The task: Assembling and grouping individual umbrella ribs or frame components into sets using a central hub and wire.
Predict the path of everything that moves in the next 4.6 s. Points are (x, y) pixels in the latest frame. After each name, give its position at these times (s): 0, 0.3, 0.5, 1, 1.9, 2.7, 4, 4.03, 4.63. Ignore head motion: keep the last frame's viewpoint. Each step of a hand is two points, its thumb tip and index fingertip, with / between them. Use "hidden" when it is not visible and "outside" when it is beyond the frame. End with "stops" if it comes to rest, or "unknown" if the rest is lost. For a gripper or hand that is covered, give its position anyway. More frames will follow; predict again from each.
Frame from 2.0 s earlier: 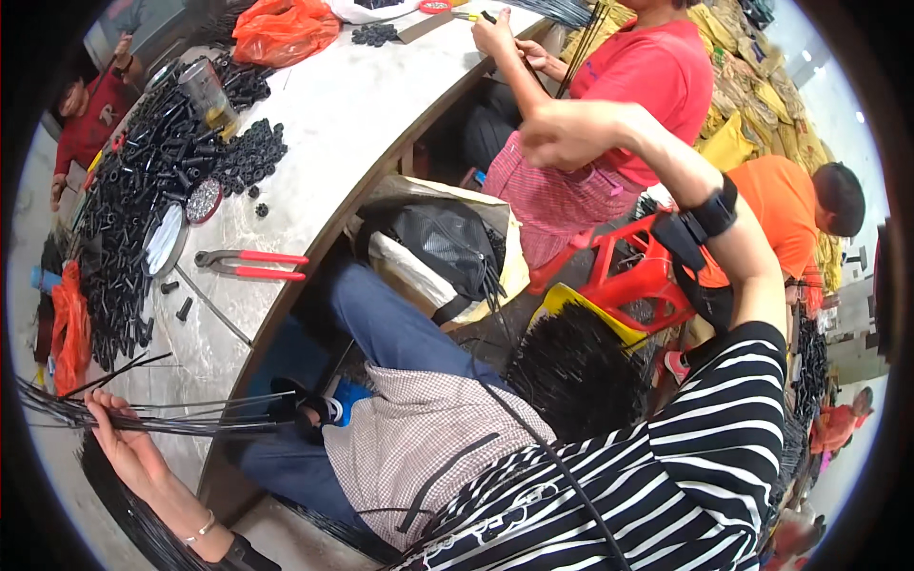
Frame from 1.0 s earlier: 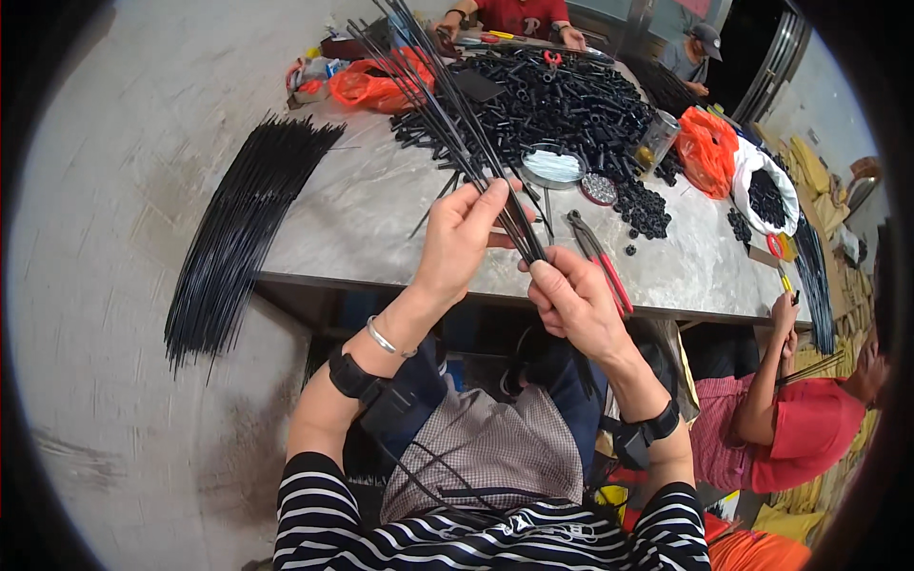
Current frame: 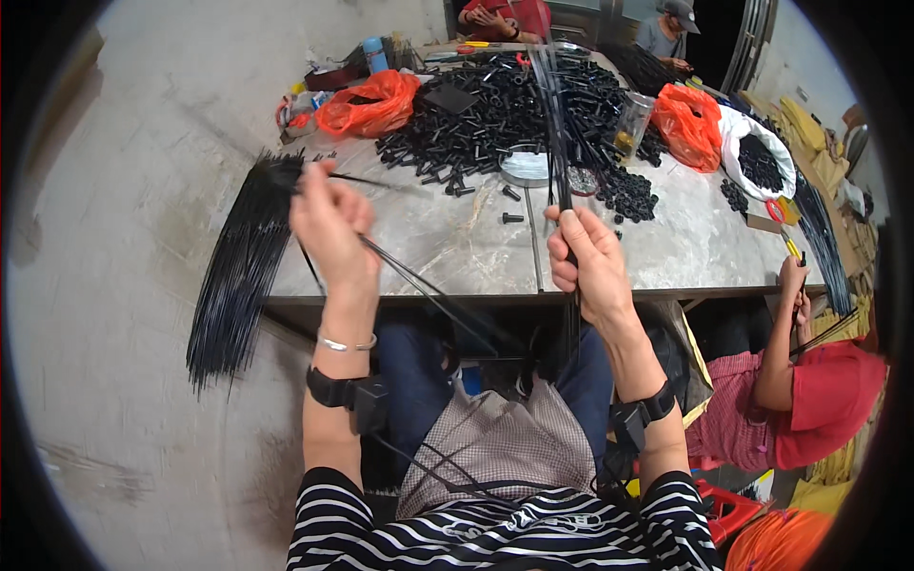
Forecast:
bundle of black umbrella ribs: (564, 207) (518, 213) (509, 209) (508, 208) (502, 198) (493, 199) (493, 217) (493, 217) (645, 159)
left hand: (316, 165)/(345, 170) (428, 172)/(447, 191) (431, 165)/(461, 181) (456, 168)/(480, 180) (474, 175)/(481, 178) (474, 174)/(486, 182) (462, 180)/(459, 227) (461, 180)/(458, 226) (329, 115)/(340, 126)
right hand: (567, 214)/(546, 218) (524, 236)/(505, 235) (516, 240)/(496, 241) (521, 241)/(500, 245) (517, 245)/(500, 252) (500, 254)/(498, 250) (492, 254)/(484, 259) (493, 250)/(485, 257) (644, 194)/(630, 191)

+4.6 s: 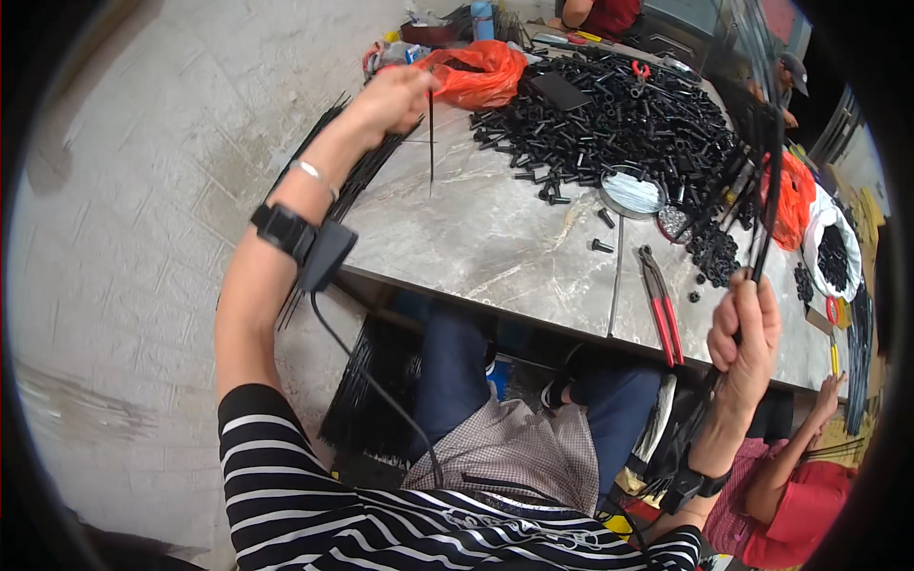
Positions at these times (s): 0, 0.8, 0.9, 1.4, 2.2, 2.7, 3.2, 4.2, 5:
bundle of black umbrella ribs: (760, 250) (750, 265) (753, 269) (647, 279) (604, 334) (636, 374) (611, 378) (521, 319) (513, 331)
single black umbrella rib: (430, 121) (369, 196) (370, 188) stops
left hand: (430, 79)/(439, 93) (355, 225)/(353, 211) (360, 231)/(360, 216) (580, 300)/(558, 134) (591, 337)/(640, 296) (628, 391)/(648, 364) (619, 400)/(630, 385) (553, 352)/(553, 335) (542, 349)/(545, 341)
right hand: (746, 285)/(734, 275) (737, 321)/(723, 314) (739, 321)/(724, 314) (653, 354)/(628, 347) (604, 423)/(580, 413) (636, 447)/(609, 436) (619, 460)/(595, 443) (542, 345)/(529, 341) (533, 354)/(535, 350)

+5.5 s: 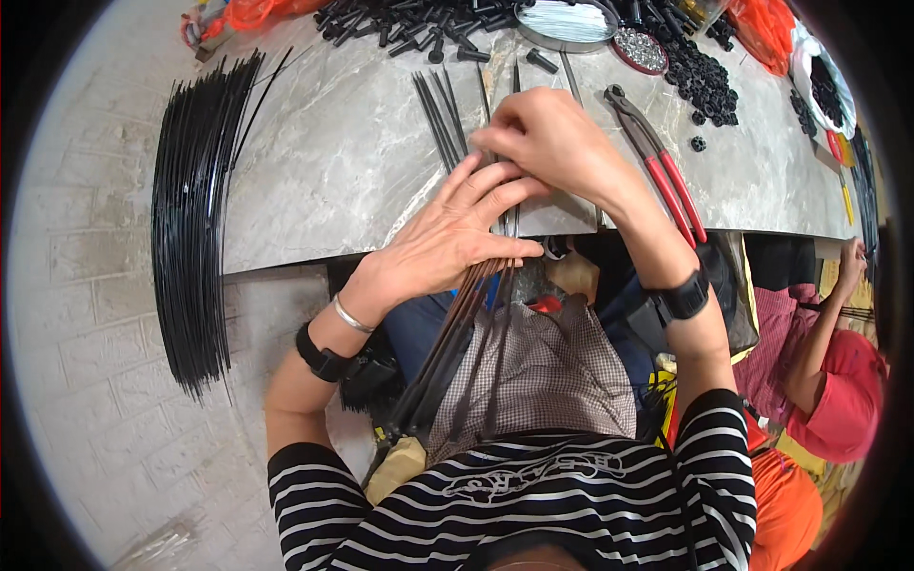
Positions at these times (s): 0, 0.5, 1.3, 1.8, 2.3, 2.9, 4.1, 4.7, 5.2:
bundle of black umbrella ribs: (483, 271) (478, 271) (491, 268) (493, 265) (500, 263) (495, 268) (480, 257) (501, 250) (501, 246)
left hand: (507, 264)/(545, 257) (504, 261)/(533, 258) (510, 270)/(526, 258) (508, 268)/(529, 255) (520, 271)/(524, 255) (521, 271)/(529, 254) (514, 270)/(521, 249) (508, 262)/(528, 253) (522, 263)/(528, 252)
right hand: (492, 131)/(508, 132) (487, 134)/(509, 131) (508, 95)/(512, 96) (511, 93)/(519, 88) (500, 110)/(512, 73) (461, 116)/(481, 115) (479, 93)/(490, 62) (476, 112)/(500, 113) (473, 92)/(483, 78)

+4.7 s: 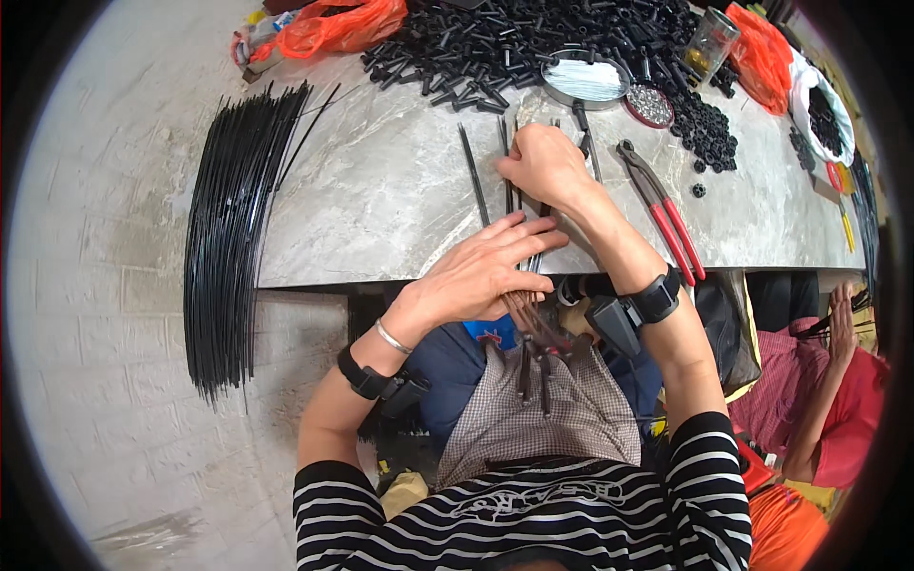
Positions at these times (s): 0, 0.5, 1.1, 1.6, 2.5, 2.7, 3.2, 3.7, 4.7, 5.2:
bundle of black umbrella ribs: (520, 285) (520, 282) (524, 284) (521, 282) (515, 280) (516, 283) (516, 284) (510, 280) (504, 271) (510, 276)
black plastic runner hub: (586, 143) (586, 143) (586, 143) (586, 143) (586, 143) (586, 143) (586, 143) (586, 143) (533, 122) (491, 78)
left hand: (526, 297)/(544, 289) (539, 298)/(544, 287) (538, 300)/(544, 287) (536, 301)/(539, 286) (533, 305)/(537, 287) (535, 302)/(536, 286) (529, 301)/(536, 288) (525, 299)/(539, 286) (508, 292)/(560, 285) (510, 295)/(559, 284)
right hand: (503, 160)/(523, 162) (501, 142)/(509, 129) (516, 148)/(527, 130) (551, 141)/(556, 129) (529, 156)/(538, 144) (520, 163)/(526, 146) (530, 163)/(526, 160) (505, 197)/(483, 175) (544, 126)/(533, 117) (502, 78)/(490, 65)

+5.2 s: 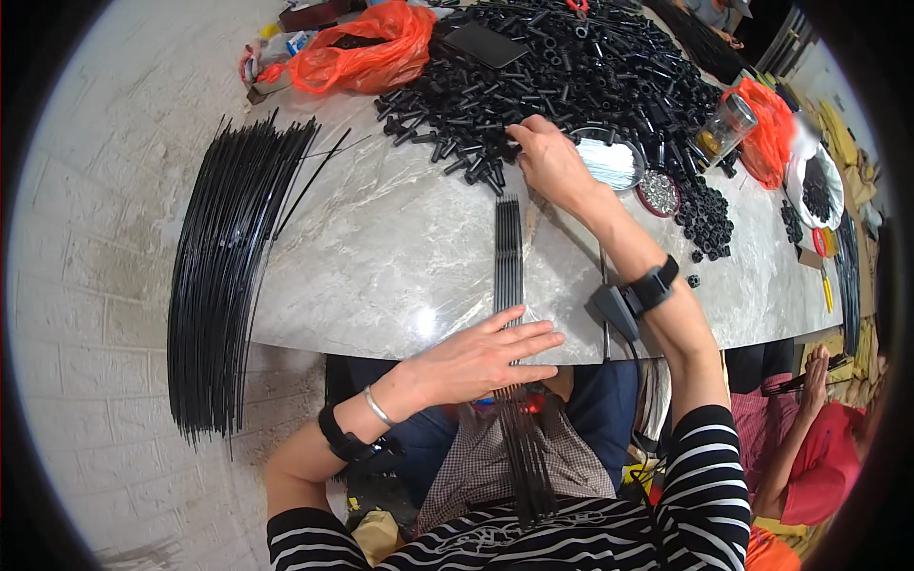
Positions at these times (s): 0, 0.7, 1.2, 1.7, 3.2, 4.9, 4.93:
bundle of black umbrella ribs: (511, 357) (502, 370) (496, 365) (493, 369) stops
thin silver wire: hidden hidden hidden (600, 158) (525, 206) stops
left hand: (509, 374)/(558, 368) (501, 378)/(551, 379) (501, 381)/(545, 378) (496, 384)/(538, 381) stops
right hand: (521, 151)/(512, 134) (615, 197)/(609, 184) (601, 163)/(598, 153) (604, 159)/(601, 153) (556, 204)/(548, 199) (554, 206)/(542, 203) (553, 206)/(542, 204)

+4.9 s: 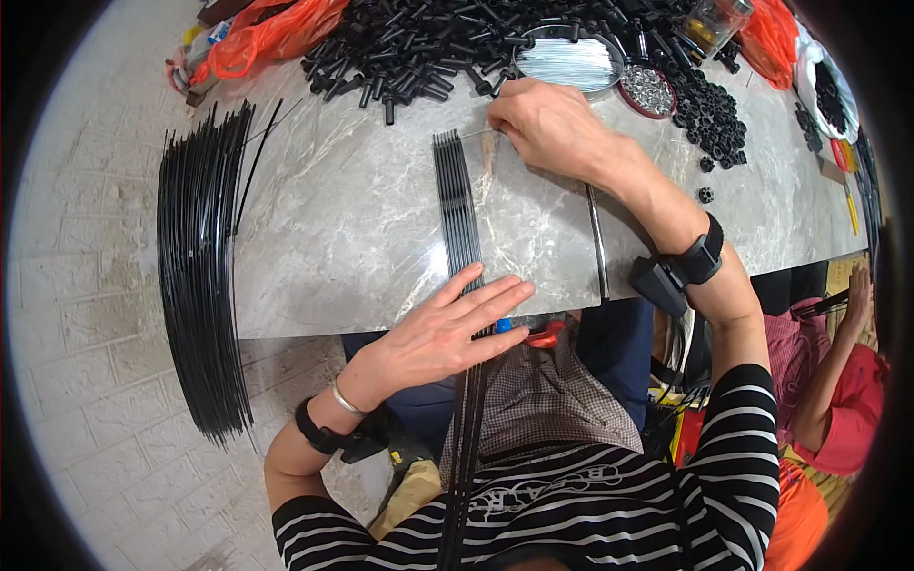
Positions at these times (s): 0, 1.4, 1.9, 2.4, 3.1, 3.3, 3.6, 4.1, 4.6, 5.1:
thin silver wire: (478, 133) (477, 133) (475, 134) (473, 134) (467, 133) (465, 130) (466, 132) (458, 133) stops
right hand: (518, 124)/(505, 123) (522, 126)/(507, 121) (516, 123)/(506, 120) (518, 125)/(504, 120) (510, 122)/(499, 119) (506, 118)/(494, 114) (506, 122)/(496, 120) (498, 119)/(485, 119) (493, 126)/(477, 122) (479, 124)/(464, 123)

